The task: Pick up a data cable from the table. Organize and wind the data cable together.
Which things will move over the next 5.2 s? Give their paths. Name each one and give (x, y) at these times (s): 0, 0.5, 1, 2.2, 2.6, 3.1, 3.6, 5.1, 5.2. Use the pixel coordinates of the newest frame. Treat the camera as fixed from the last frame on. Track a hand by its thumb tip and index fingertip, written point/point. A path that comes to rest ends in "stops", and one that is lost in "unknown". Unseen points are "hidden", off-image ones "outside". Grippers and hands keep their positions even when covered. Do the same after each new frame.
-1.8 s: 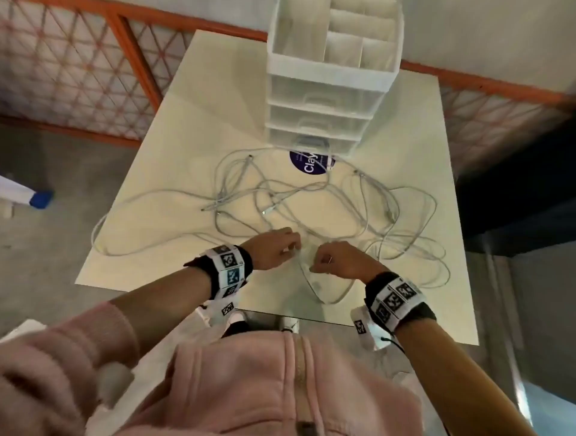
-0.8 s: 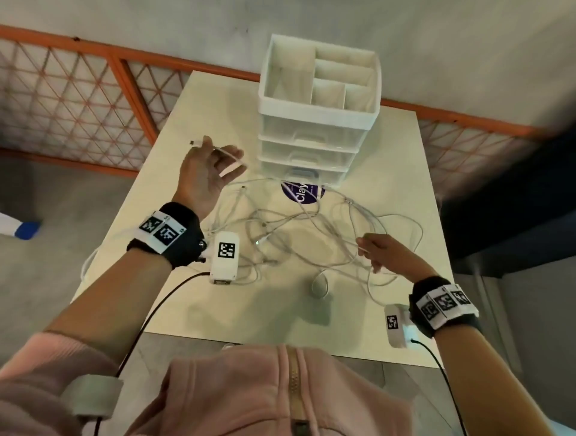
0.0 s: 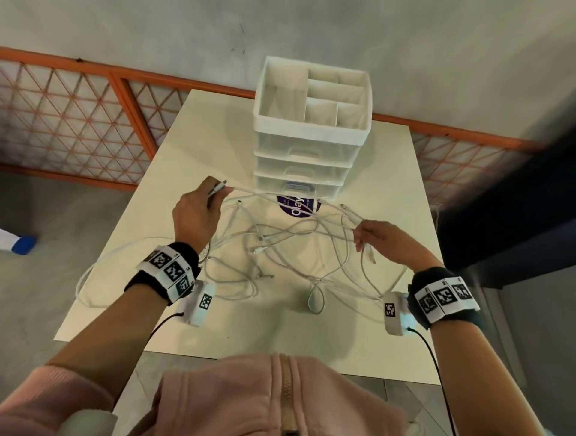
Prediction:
bunch of white data cables: (286, 238) (295, 243) (287, 232) (249, 259) (259, 257) (266, 236) (256, 236) (290, 236) (293, 235)
left hand: (228, 186)/(219, 192) (306, 203)/(312, 201) (245, 157)/(249, 162) (224, 296)/(207, 313) (238, 254)/(228, 247) (256, 169)/(259, 190) (241, 146)/(249, 174) (269, 203)/(264, 185) (266, 193)/(265, 192)
right hand: (356, 233)/(356, 245) (320, 196)/(315, 200) (356, 230)/(351, 239) (267, 281)/(265, 272) (257, 226)/(260, 225) (251, 176)/(254, 162) (213, 229)/(211, 219) (278, 190)/(286, 199) (275, 187)/(286, 196)

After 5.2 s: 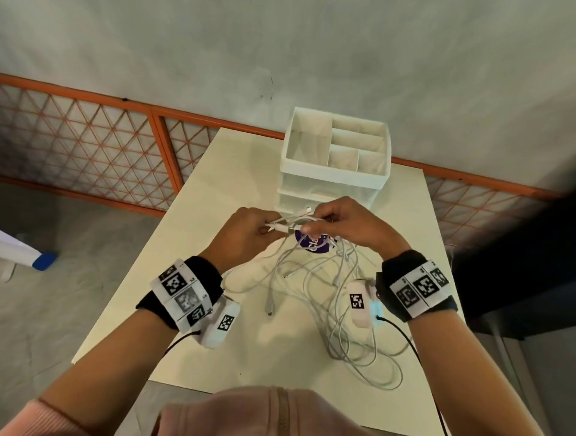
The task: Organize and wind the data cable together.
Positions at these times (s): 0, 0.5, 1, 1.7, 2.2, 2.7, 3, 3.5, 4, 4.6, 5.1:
bunch of white data cables: (315, 274) (316, 268) (304, 271) (315, 276) (320, 280) (316, 271) (319, 272) (326, 284) (322, 274) (326, 292) (304, 300)
left hand: (292, 232)/(290, 231) (271, 187)/(274, 191) (287, 187)/(288, 189) (275, 224)/(268, 210) (314, 249)/(302, 251) (237, 178)/(237, 191) (225, 215)/(207, 199) (303, 227)/(305, 236) (266, 212)/(257, 220) (254, 294)/(250, 299) (257, 309)/(249, 310)
right hand: (301, 227)/(310, 236) (339, 253)/(335, 243) (274, 242)/(273, 229) (312, 221)/(306, 239) (306, 213)/(307, 219) (337, 259)/(342, 270) (354, 221)/(349, 236) (315, 231)/(318, 248) (357, 234)/(349, 250) (369, 284)/(368, 323) (340, 264)/(341, 253)

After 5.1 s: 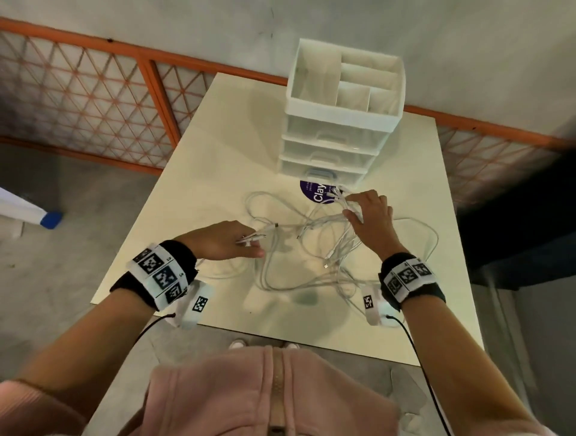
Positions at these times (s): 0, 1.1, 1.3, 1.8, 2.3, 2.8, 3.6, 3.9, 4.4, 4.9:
bunch of white data cables: (311, 245) (298, 233) (300, 235) (309, 239) (310, 252) (278, 261) (299, 242) (296, 238) (308, 237) (313, 236)
left hand: (265, 252)/(257, 253) (206, 138)/(217, 159) (191, 135)/(197, 161) (270, 170)/(266, 188) (254, 246)/(248, 241) (244, 210)/(245, 236) (286, 170)/(295, 186) (257, 138)/(261, 157) (268, 146)/(258, 155) (303, 171)/(300, 182)
right hand: (347, 210)/(348, 200) (332, 194)/(344, 219) (353, 182)/(368, 200) (326, 163)/(335, 195) (365, 273)/(370, 268) (292, 256)/(279, 252) (300, 154)/(300, 155) (305, 214)/(306, 248) (359, 231)/(354, 237) (337, 227)/(341, 235)

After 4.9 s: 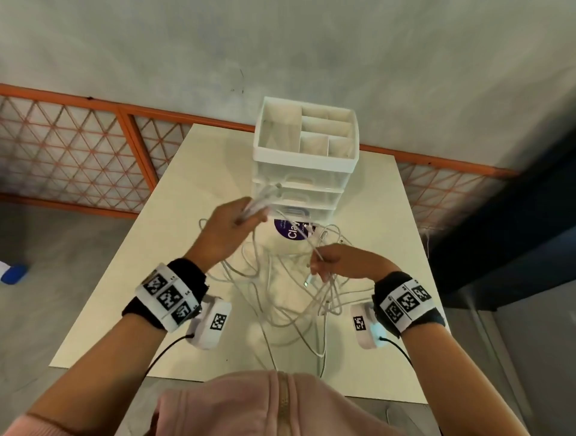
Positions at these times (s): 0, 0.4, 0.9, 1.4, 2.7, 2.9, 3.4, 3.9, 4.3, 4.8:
bunch of white data cables: (284, 274) (289, 279) (290, 292) (304, 312) (296, 295) (293, 290) (292, 287) (280, 289) (278, 289) (267, 282)
left hand: (268, 213)/(266, 224) (223, 219)/(209, 228) (280, 240)/(280, 242) (271, 315)/(263, 306) (275, 263)/(251, 262) (274, 267)/(250, 266) (281, 266)/(261, 253) (280, 285)/(267, 263) (273, 217)/(274, 231) (186, 180)/(194, 180)
right hand: (308, 263)/(311, 271) (343, 249)/(340, 254) (306, 233)/(307, 251) (352, 300)/(366, 308) (337, 275)/(335, 279) (311, 278)/(313, 299) (279, 306)/(275, 305) (308, 202)/(301, 210) (268, 240)/(270, 242) (283, 270)/(281, 276)

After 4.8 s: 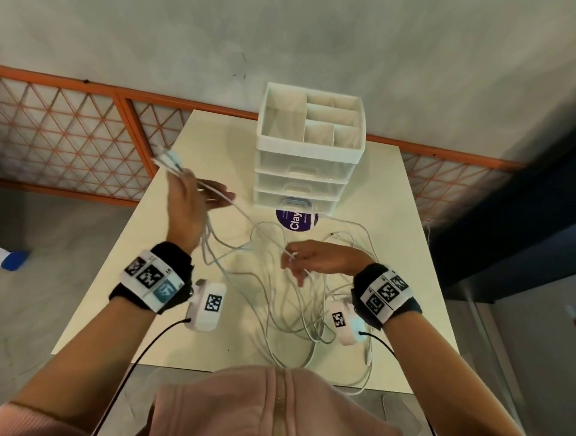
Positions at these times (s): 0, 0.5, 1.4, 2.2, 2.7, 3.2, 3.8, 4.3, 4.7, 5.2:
bunch of white data cables: (270, 274) (282, 276) (283, 272) (291, 280) (290, 285) (299, 286) (297, 275) (308, 272) stops
left hand: (187, 170)/(196, 170) (289, 221)/(280, 218) (247, 199)/(206, 191) (253, 218)/(244, 231) (271, 259)/(253, 244) (301, 301)/(295, 280) (271, 280)/(264, 270) (316, 293)/(308, 277) (317, 307)/(318, 280) (322, 271)/(315, 262)
right hand: (286, 263)/(284, 268) (301, 215)/(303, 234) (320, 236)/(313, 246) (357, 242)/(359, 257) (337, 297)/(338, 290) (342, 290)/(336, 294) (380, 249)/(374, 261) (355, 266)/(351, 278) (360, 268)/(356, 280) (358, 293)/(360, 299)

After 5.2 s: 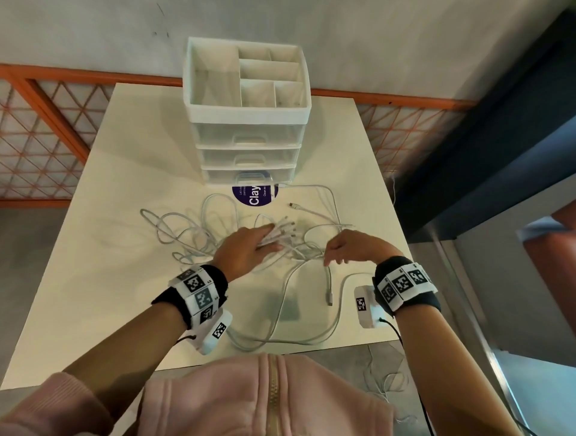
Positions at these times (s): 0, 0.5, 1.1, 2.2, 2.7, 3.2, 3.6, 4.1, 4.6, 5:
bunch of white data cables: (275, 247) (257, 242) (249, 246) (230, 247) (222, 246) (211, 242) (220, 240) (221, 240) (227, 243) (229, 242)
left hand: (284, 245)/(277, 237) (255, 214)/(253, 198) (235, 198)/(234, 189) (224, 196)/(213, 190) (202, 165)/(199, 180) (53, 112)/(69, 136) (74, 134)/(88, 147) (92, 146)/(94, 171) (206, 179)/(188, 186) (207, 178)/(188, 191)
right hand: (325, 260)/(328, 265) (323, 260)/(313, 241) (261, 232)/(259, 223) (227, 175)/(222, 176) (208, 181)/(222, 203) (293, 198)/(294, 209) (318, 177)/(333, 186) (324, 173)/(335, 198) (237, 208)/(230, 184) (248, 203)/(245, 191)

